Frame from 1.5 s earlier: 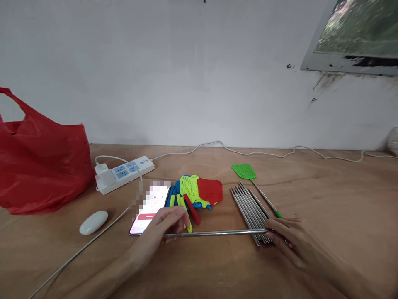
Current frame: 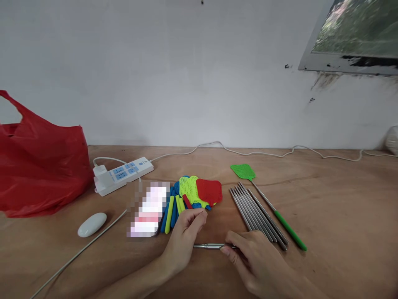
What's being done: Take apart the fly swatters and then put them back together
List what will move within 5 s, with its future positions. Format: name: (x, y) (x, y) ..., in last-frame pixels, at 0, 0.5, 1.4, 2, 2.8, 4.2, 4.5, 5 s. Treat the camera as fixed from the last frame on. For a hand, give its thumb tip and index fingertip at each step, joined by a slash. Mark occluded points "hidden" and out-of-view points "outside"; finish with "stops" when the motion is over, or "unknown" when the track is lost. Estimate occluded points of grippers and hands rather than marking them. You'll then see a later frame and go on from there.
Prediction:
telescopic metal rod: (216, 246) (216, 243) (236, 215) (230, 219) stops
green fly swatter head: (243, 171) (243, 171) (243, 171) (243, 171) (254, 160) (197, 204) (194, 205) (186, 194)
green handle grip: (290, 230) (290, 230) (290, 230) (290, 230) (281, 232) (296, 204) (297, 202) (303, 206)
telescopic metal rod: (265, 198) (265, 198) (265, 198) (257, 188) (265, 190) (251, 202) (251, 201) (257, 193)
left hand: (208, 210)/(196, 228) (208, 208)/(196, 227) (203, 217)/(188, 233) (201, 219)/(189, 233) (202, 221)/(190, 235) (194, 192)/(197, 196) (190, 193)/(193, 194) (179, 185)/(176, 185)
right hand: (224, 246)/(234, 259) (220, 243)/(228, 257) (233, 207)/(238, 213) (258, 189)/(262, 190) (261, 189)/(260, 181) (238, 203)/(231, 200) (237, 201)/(230, 199) (249, 189)/(240, 186)

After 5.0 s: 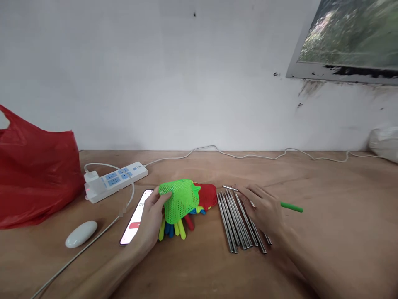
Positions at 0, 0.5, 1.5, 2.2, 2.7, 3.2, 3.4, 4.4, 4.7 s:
green fly swatter head: (180, 199) (183, 203) (192, 207) (191, 201) (192, 200) (192, 200) (193, 202) (192, 195) (192, 196)
green handle grip: (290, 207) (286, 212) (282, 216) (280, 216) (280, 217) (280, 217) (281, 217) (281, 218) (278, 215)
telescopic metal rod: (250, 195) (251, 197) (246, 200) (246, 201) (246, 201) (246, 202) (246, 202) (246, 202) (241, 204)
left hand: (173, 190)/(171, 190) (172, 202)/(179, 199) (201, 230)/(203, 216) (190, 214)/(195, 213) (188, 218)/(196, 206) (192, 216)/(197, 207) (188, 217)/(197, 206) (191, 211)/(196, 200) (188, 211)/(196, 197)
right hand: (243, 192)/(234, 189) (240, 195)/(232, 190) (236, 199)/(230, 195) (235, 200)/(229, 196) (234, 200)/(229, 197) (234, 201)/(229, 198) (234, 200)/(229, 198) (235, 200)/(230, 198) (232, 203)/(225, 201)

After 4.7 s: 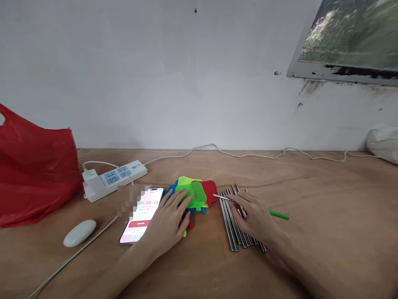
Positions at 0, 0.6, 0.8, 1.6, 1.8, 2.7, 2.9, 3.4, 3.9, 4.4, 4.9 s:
green handle grip: (279, 214) (263, 219) (238, 207) (228, 217) (242, 201) (218, 204) (212, 212) (208, 219) stops
telescopic metal rod: (241, 203) (219, 219) (207, 207) (207, 220) (196, 197) (201, 197) (200, 197) (204, 208) (221, 201) (241, 183) (232, 187)
left hand: (188, 211)/(195, 197) (194, 217)/(196, 220) (183, 207)/(183, 214) (197, 225)/(189, 233) (183, 206)/(179, 210) (189, 206)/(187, 222) (188, 206)/(186, 223) (194, 216)/(190, 226) (190, 218)/(202, 219) (198, 230)/(207, 224) (195, 226)/(204, 220)
right hand: (232, 202)/(225, 200) (217, 220)/(214, 216) (232, 208)/(232, 208) (229, 211)/(231, 218) (241, 200)/(242, 206) (224, 209)/(224, 209) (222, 213)/(224, 216) (231, 206)/(230, 197) (233, 204)/(230, 202) (237, 198)/(240, 209) (238, 200)/(232, 202)

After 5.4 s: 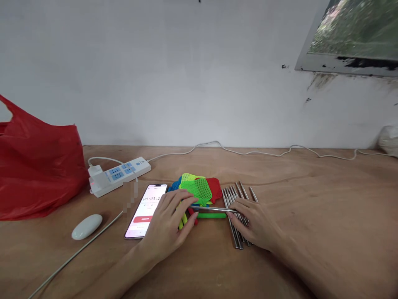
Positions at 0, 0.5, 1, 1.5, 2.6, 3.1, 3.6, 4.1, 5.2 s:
telescopic metal rod: (216, 209) (213, 220) (215, 230) (219, 238) (216, 252) (228, 235) (220, 225) (220, 231) (215, 238)
left hand: (193, 210)/(198, 202) (204, 221)/(203, 223) (202, 230)/(192, 246) (182, 235)/(174, 252) (203, 254)/(200, 266) (192, 236)/(187, 237) (178, 212)/(164, 234) (195, 218)/(182, 239) (199, 198)/(186, 222)
right hand: (231, 212)/(230, 216) (224, 222)/(223, 222) (226, 231)/(234, 239) (249, 237)/(263, 245) (247, 250)/(260, 258) (268, 235)/(279, 247) (266, 222)/(276, 239) (249, 228)/(256, 244) (240, 223)/(248, 250)

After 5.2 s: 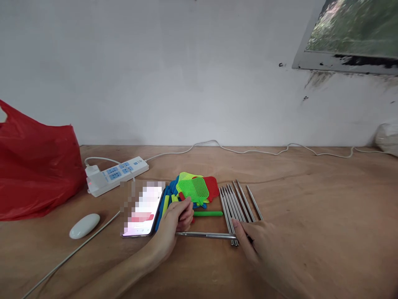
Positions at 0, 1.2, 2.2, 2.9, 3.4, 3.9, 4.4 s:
telescopic metal rod: (210, 236) (254, 199) hidden hidden hidden hidden hidden
telescopic metal rod: (256, 206) (256, 206) (256, 206) (256, 206) (256, 206) (256, 211) (230, 197)
left hand: (195, 197)/(182, 220) (192, 203)/(189, 223) (198, 221)/(194, 234) (201, 232)/(182, 248) (197, 218)/(200, 215) (196, 221)/(200, 226) (189, 207)/(193, 203)
right hand: (234, 221)/(243, 247) (253, 202)/(254, 207) (242, 193)/(240, 191) (229, 219)/(246, 240) (247, 194)/(247, 193) (252, 201)/(254, 205) (238, 199)/(231, 198)

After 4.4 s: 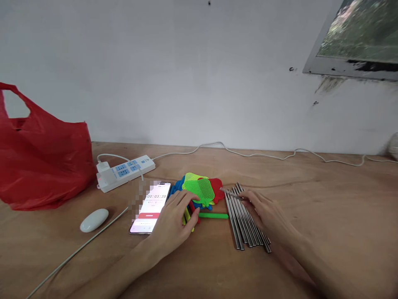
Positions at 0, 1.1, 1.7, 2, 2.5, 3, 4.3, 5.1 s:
telescopic metal rod: (244, 199) (219, 222) (223, 228) (224, 222) (223, 227) (222, 237) (236, 191) (245, 197)
left hand: (196, 207)/(200, 203) (201, 223)/(196, 236) (185, 230)/(179, 244) (171, 224)/(164, 240) (185, 228)/(185, 239) (211, 236)/(205, 250) (188, 219)/(198, 220) (202, 222)/(208, 216)
right hand: (245, 202)/(238, 201) (237, 226)/(239, 231) (258, 226)/(263, 236) (275, 218)/(282, 233) (262, 221)/(265, 236) (233, 230)/(232, 242) (236, 188)/(233, 197) (240, 189)/(236, 199)

